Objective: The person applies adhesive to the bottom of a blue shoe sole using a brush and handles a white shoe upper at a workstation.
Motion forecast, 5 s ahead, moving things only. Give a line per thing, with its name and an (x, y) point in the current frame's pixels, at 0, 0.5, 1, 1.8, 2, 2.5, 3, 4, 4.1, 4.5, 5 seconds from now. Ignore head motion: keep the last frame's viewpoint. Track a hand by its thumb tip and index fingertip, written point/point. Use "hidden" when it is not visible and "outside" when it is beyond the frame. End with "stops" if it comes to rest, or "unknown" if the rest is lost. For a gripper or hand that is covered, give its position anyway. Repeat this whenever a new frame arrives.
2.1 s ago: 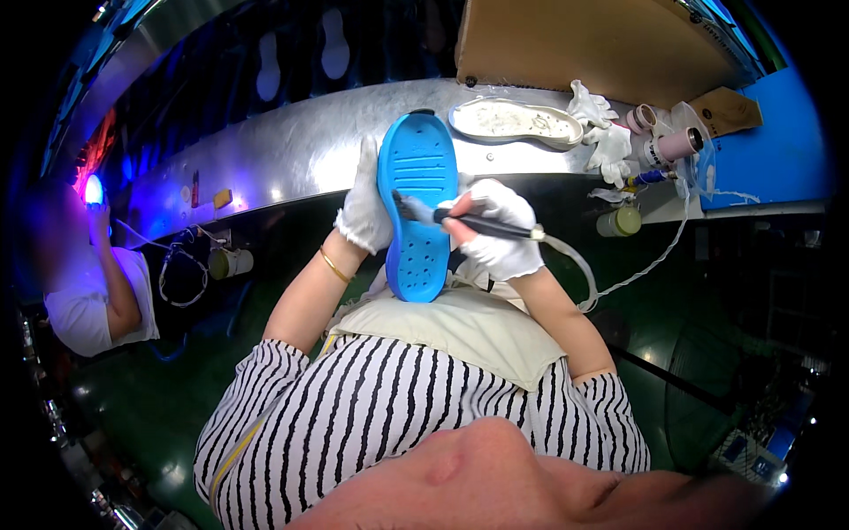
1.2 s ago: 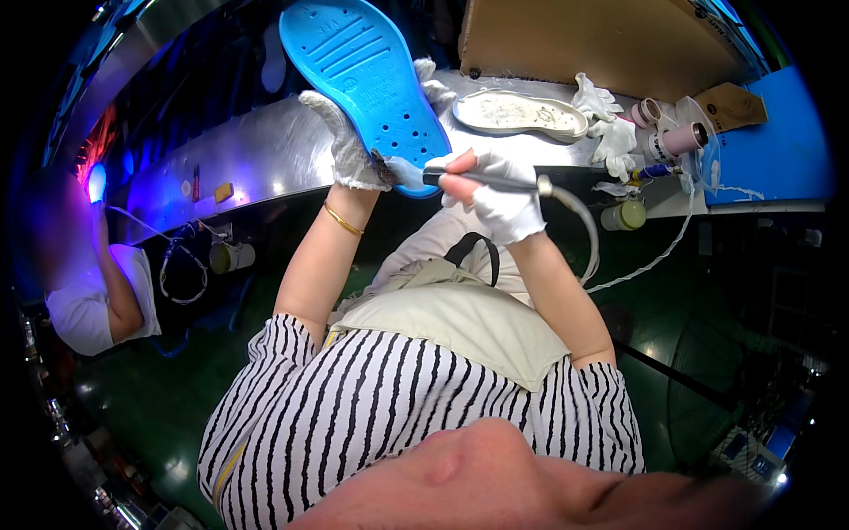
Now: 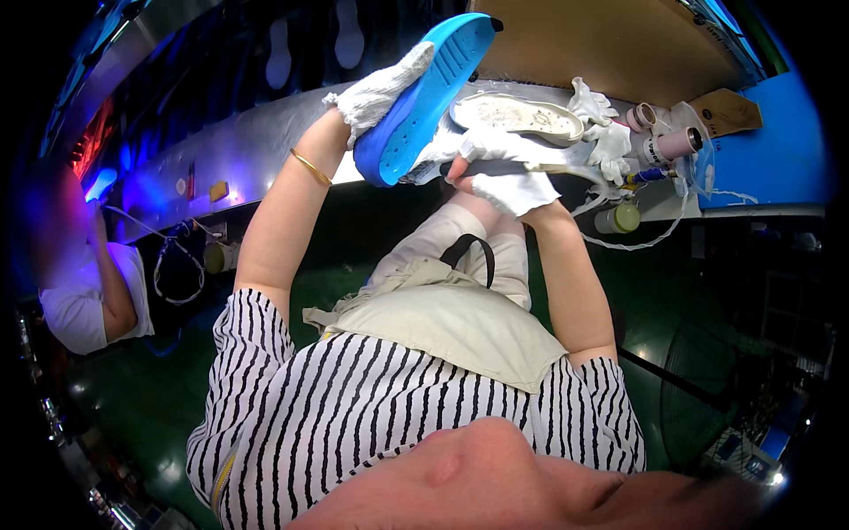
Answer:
blue shoe sole: (424, 101) (355, 44) (446, 170) (413, 121) (425, 115) (416, 74) (415, 71) (459, 84) (467, 99) (460, 121) (437, 89)
black glue brush with hose: (478, 167) (511, 130) (486, 142) (468, 174) (498, 142) (464, 178) (478, 163) (468, 171) (482, 164) (504, 159) (479, 178)
left hand: (431, 51)/(441, 80) (299, 35)/(373, 24) (409, 117)/(455, 119) (357, 84)/(419, 81) (349, 103)/(430, 88) (353, 92)/(420, 74) (349, 74)/(416, 63) (413, 51)/(445, 75) (427, 57)/(450, 83) (444, 69)/(458, 101) (388, 76)/(447, 82)
right hand: (465, 179)/(461, 170) (487, 138)/(496, 121) (462, 141)/(480, 127) (446, 181)/(451, 168) (478, 147)/(486, 135) (445, 181)/(451, 170) (456, 179)/(461, 166) (463, 187)/(457, 177) (470, 184)/(464, 175) (491, 175)/(485, 166) (451, 189)/(453, 172)

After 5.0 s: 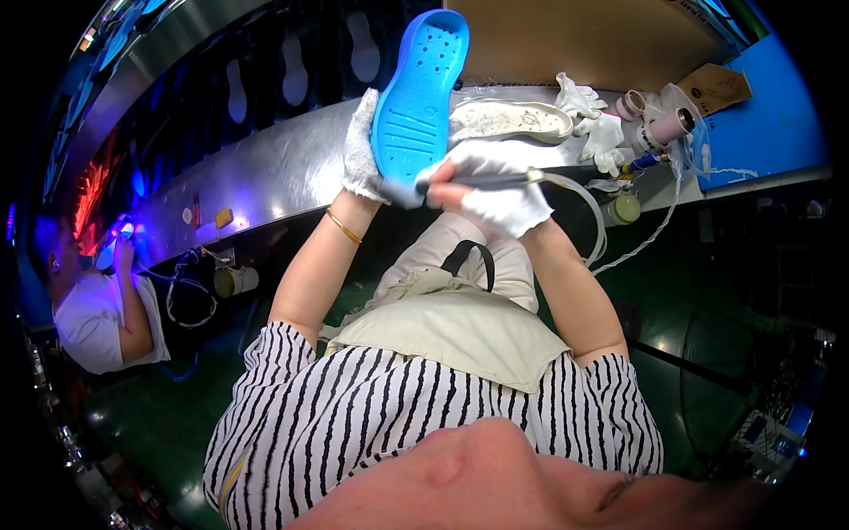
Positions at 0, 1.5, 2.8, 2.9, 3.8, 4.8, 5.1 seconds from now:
blue shoe sole: hidden hidden outside (220, 51) (430, 193) (408, 180) (372, 141)
black glue brush with hose: (464, 183) (477, 129) (522, 137) (515, 136) (463, 167) (469, 216) (444, 215)
left hand: (370, 94)/(427, 93) (357, 67)/(417, 72) unknown
right hand: (438, 197)/(437, 180) (474, 133)/(469, 123) (501, 139)/(515, 120) (496, 138)/(511, 119) (436, 161)/(446, 148) (449, 225)/(456, 215) (430, 221)/(435, 208)

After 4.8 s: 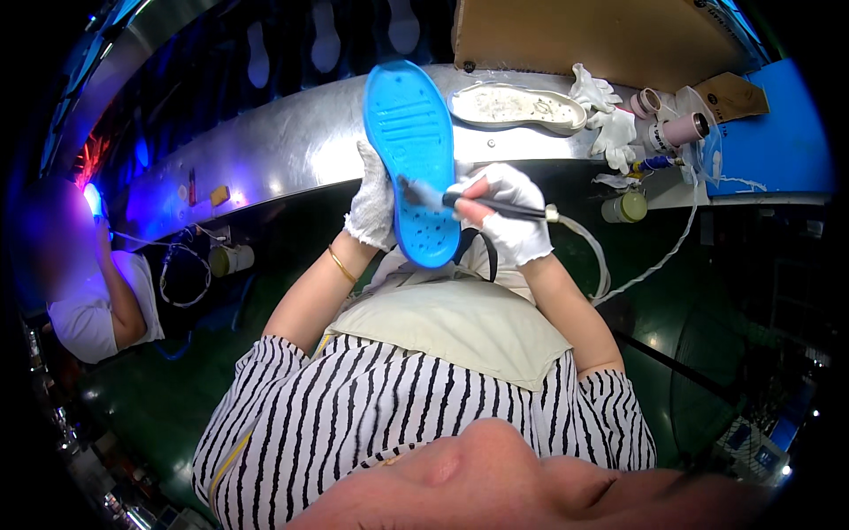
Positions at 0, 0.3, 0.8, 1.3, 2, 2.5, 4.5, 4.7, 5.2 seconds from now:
blue shoe sole: (415, 162) (380, 120) (366, 76) (424, 89) (408, 98) (367, 132) (388, 78) (391, 72) (398, 63)
black glue brush with hose: (478, 204) (453, 203) (464, 165) (456, 172) (476, 143) (478, 135) (470, 160) (463, 166) (465, 159)
left hand: (358, 142)/(435, 140) (314, 118)/(412, 87) (282, 108)/(403, 51) (390, 60)/(437, 76) (401, 41)/(416, 58) (334, 98)/(390, 98) (310, 87)/(395, 45) (314, 76)/(390, 50) (324, 49)/(386, 47)
right hand: (456, 212)/(465, 202) (438, 207)/(444, 195) (450, 179)/(452, 165) (442, 190)/(439, 178) (468, 156)/(463, 149) (458, 134)/(475, 121) (447, 169)/(449, 155) (447, 174)/(447, 161) (448, 172)/(453, 160)

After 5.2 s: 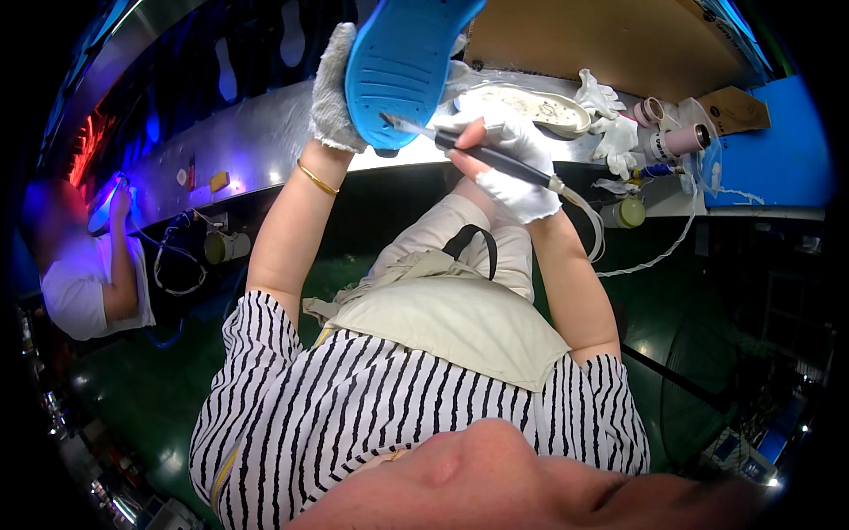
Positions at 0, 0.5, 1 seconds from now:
blue shoe sole: (409, 53) (456, 95) (450, 62)
black glue brush with hose: (471, 150) (477, 136) (480, 131)
left hand: (336, 34)/(397, 36) (433, 53)/(451, 67) (386, 40)/(446, 56)
right hand: (453, 162)/(459, 150) (462, 157)/(457, 147) (458, 141)/(461, 128)

